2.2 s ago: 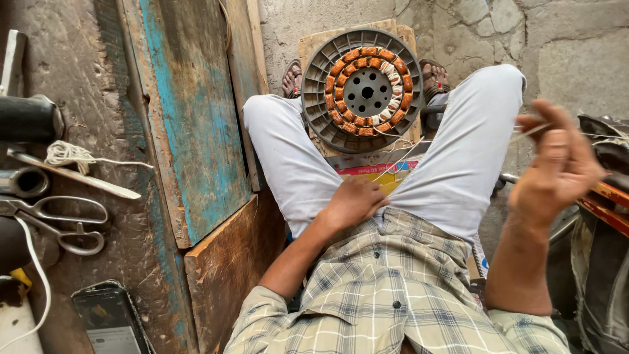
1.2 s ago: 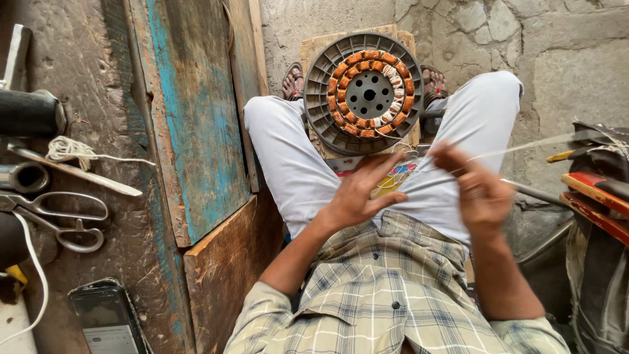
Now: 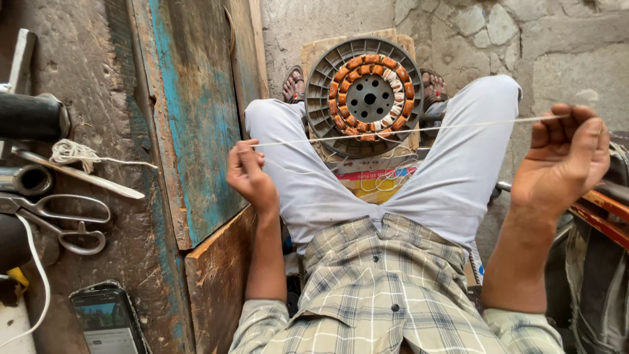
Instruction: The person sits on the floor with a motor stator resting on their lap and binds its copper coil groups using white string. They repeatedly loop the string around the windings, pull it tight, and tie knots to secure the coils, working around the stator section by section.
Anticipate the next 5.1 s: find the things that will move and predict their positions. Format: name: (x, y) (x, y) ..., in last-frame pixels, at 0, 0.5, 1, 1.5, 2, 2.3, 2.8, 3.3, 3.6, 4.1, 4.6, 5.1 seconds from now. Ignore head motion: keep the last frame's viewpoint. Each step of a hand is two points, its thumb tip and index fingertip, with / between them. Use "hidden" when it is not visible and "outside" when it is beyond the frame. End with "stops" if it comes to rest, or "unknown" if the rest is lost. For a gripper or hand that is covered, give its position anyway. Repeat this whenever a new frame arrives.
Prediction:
long white binding string: (403, 132) (426, 177) (395, 168) (379, 166) (406, 159) (403, 157) (393, 169) (387, 176) (388, 175) (394, 169) (396, 165) (397, 164)
left hand: (251, 142)/(263, 144) (408, 208)/(409, 181) (412, 199)/(413, 189) (398, 201)/(415, 188) (400, 201)/(404, 190) (394, 205)/(402, 192) (386, 177)/(378, 172) (382, 166)/(377, 162) (374, 156)/(373, 153) (382, 155)/(378, 151) (386, 158)/(381, 154) (388, 157)/(382, 154)
right hand: (584, 123)/(557, 123) (427, 193)/(433, 182) (441, 150)/(443, 137) (389, 213)/(394, 151) (386, 217)/(393, 151) (378, 225)/(390, 154) (400, 188)/(405, 169) (400, 169)/(410, 163) (417, 137)/(415, 132) (403, 94)/(399, 92) (390, 94)/(395, 87) (388, 91)/(389, 85)

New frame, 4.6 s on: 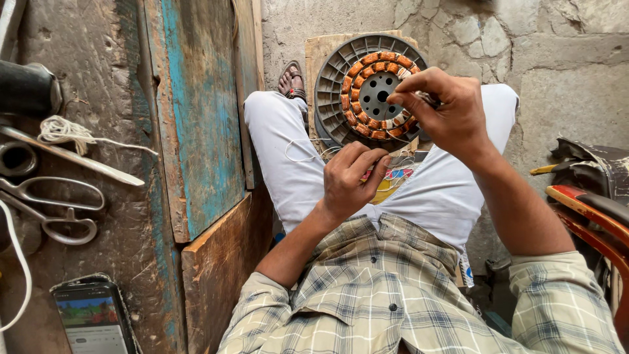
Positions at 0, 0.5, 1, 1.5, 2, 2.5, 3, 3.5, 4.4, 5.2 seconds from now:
left hand: (388, 158)/(383, 154) (389, 157)/(384, 154) (389, 155)/(384, 152) (389, 154)/(383, 152) (389, 154)/(383, 151) (389, 155)/(384, 151) (389, 154)/(385, 148) (366, 120)/(362, 111) (394, 129)/(386, 124) (380, 127)/(377, 120)
right hand: (395, 94)/(401, 87) (394, 90)/(395, 84) (386, 92)/(384, 83) (384, 95)/(376, 84) (393, 93)/(393, 85) (395, 89)/(397, 79) (401, 81)/(404, 75) (399, 78)/(402, 70) (421, 140)/(440, 142) (432, 162)/(436, 158)

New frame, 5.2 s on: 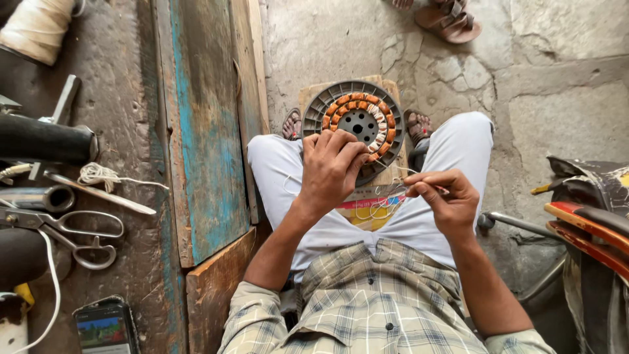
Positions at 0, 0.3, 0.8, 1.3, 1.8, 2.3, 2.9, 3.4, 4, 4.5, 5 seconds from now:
long white binding string: (391, 192) (386, 191) (410, 175) (385, 197) (382, 194) (381, 195) (382, 198) (383, 197) (384, 198) (387, 186) (365, 210)
left hand: (367, 156)/(363, 151) (364, 149)/(363, 145) (398, 179)/(404, 173) (363, 173)/(354, 165) (365, 170)/(353, 158) (366, 171)/(354, 158) (367, 169)/(355, 157) (367, 169)/(356, 156) (381, 172)/(367, 159) (380, 201)/(373, 198) (394, 223)/(397, 203)
right hand: (422, 186)/(426, 182) (405, 196)/(409, 191) (441, 173)/(447, 168) (394, 128)/(399, 124) (379, 123)/(379, 119) (389, 128)/(381, 129) (374, 127)/(380, 121) (369, 125)/(369, 122) (372, 138)/(369, 129) (388, 168)/(379, 147) (367, 297)/(351, 280)

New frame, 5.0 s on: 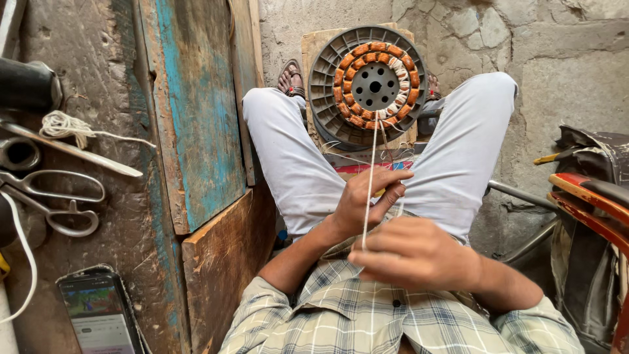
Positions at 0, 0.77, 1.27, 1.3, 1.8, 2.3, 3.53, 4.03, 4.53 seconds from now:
long white binding string: (371, 177) (392, 160) (409, 161) (409, 162) (469, 153) (404, 134) (391, 125) (426, 130) (444, 132)
left hand: (400, 191)/(406, 171) (406, 195)/(412, 186) (410, 104)/(409, 96) (409, 103)/(407, 95) (382, 90)/(380, 87) (277, 135)/(304, 117) (263, 85)/(286, 63) (364, 88)/(361, 74) (394, 106)/(398, 91)
right hand: (370, 265)/(356, 249) (409, 217)/(410, 206) (507, 219)/(506, 205) (520, 217)/(521, 203) (612, 205)/(604, 194) (547, 154)/(592, 137) (424, 178)/(431, 134) unknown

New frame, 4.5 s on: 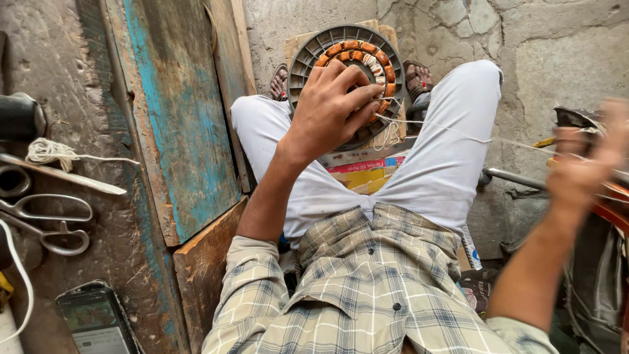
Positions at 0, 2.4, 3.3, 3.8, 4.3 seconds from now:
long white binding string: (432, 125) (328, 148) (414, 128) (450, 128) (362, 107)
left hand: (377, 104)/(380, 89) (209, 149)/(274, 159) (244, 113)/(313, 134) (338, 28)/(353, 71) (328, 8)/outside
right hand: (539, 131)/(590, 102) (387, 163)/(396, 123) unknown

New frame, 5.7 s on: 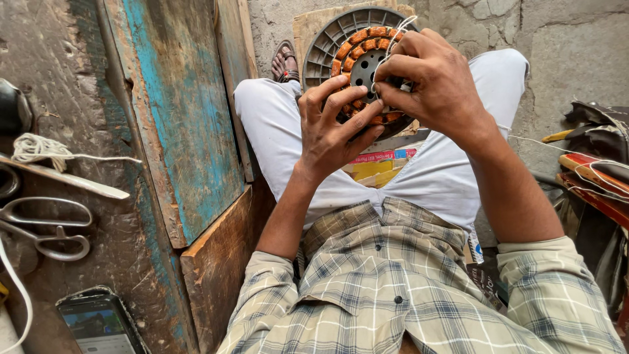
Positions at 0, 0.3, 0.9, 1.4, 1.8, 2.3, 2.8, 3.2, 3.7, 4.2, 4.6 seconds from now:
long white binding string: (391, 49) (383, 69) (474, 163) (475, 142) (470, 111) (483, 103) (501, 118) (498, 114) (411, 143) (391, 122) (388, 122)
left hand: (383, 130)/(380, 107) (387, 129)/(375, 102) (390, 124)/(378, 99) (392, 119)/(378, 95) (393, 122)/(379, 96) (392, 122)/(380, 96) (388, 120)/(375, 96) (390, 119)/(377, 94) (390, 120)/(380, 95) (388, 118)/(380, 94) (390, 117)/(373, 96)
right hand: (379, 86)/(386, 79) (375, 89)/(381, 76) (544, 223)/(554, 199) (552, 151)/(619, 101) (521, 117)/(522, 90) (543, 99)/(554, 89) (521, 110)/(543, 79) (628, 165)/(616, 101) (410, 164)/(408, 154) (436, 150)/(418, 176) (433, 152)/(412, 175)

